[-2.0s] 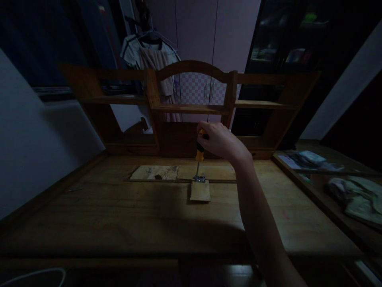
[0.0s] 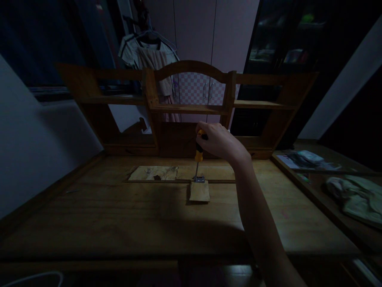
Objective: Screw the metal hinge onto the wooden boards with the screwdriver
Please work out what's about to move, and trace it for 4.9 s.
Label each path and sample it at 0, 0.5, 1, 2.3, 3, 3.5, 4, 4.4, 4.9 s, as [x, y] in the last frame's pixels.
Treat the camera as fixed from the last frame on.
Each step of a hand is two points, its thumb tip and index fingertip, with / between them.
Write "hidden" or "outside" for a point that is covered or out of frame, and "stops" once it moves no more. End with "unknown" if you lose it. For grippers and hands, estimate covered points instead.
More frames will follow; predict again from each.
right hand: [199, 137]/[198, 134] [200, 136]/[198, 133] [200, 137]/[198, 134] [200, 132]/[197, 133] [197, 133]/[195, 136] [200, 134]/[193, 126] [200, 134]/[195, 131] stops

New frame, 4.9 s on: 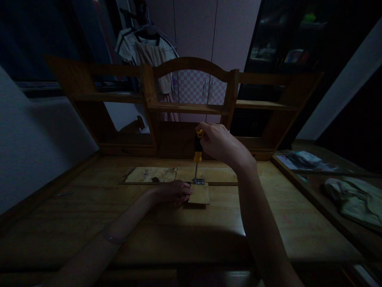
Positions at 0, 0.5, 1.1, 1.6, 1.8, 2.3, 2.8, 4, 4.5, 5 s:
right hand: [207, 138]/[197, 134] [203, 137]/[200, 134] [203, 136]/[201, 133] [201, 136]/[197, 133] [202, 138]/[198, 133] [199, 136]/[200, 136] [203, 138]/[199, 134] [207, 137]/[199, 132] stops

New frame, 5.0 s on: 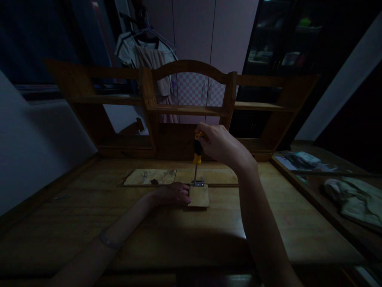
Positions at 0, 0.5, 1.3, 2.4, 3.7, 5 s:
left hand: [190, 202]/[195, 196] [191, 202]/[198, 193] [191, 203]/[200, 193] [190, 204]/[199, 190] stops
right hand: [207, 139]/[196, 134] [206, 140]/[195, 134] [194, 141]/[196, 137] [197, 138]/[199, 138] [198, 137]/[200, 139] [204, 138]/[198, 134]

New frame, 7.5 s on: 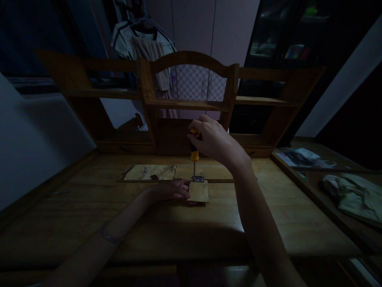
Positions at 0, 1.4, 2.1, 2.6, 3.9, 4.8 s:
right hand: [193, 135]/[191, 133] [203, 133]/[195, 129] [201, 133]/[198, 134] [200, 133]/[197, 133] [192, 135]/[193, 133] [192, 136]/[198, 135]

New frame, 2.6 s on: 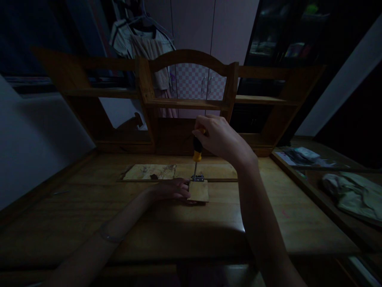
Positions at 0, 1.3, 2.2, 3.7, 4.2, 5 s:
right hand: [199, 132]/[196, 132] [191, 135]/[192, 133] [192, 136]/[197, 135] [204, 135]/[196, 133] [201, 136]/[197, 132] [198, 135]/[196, 138]

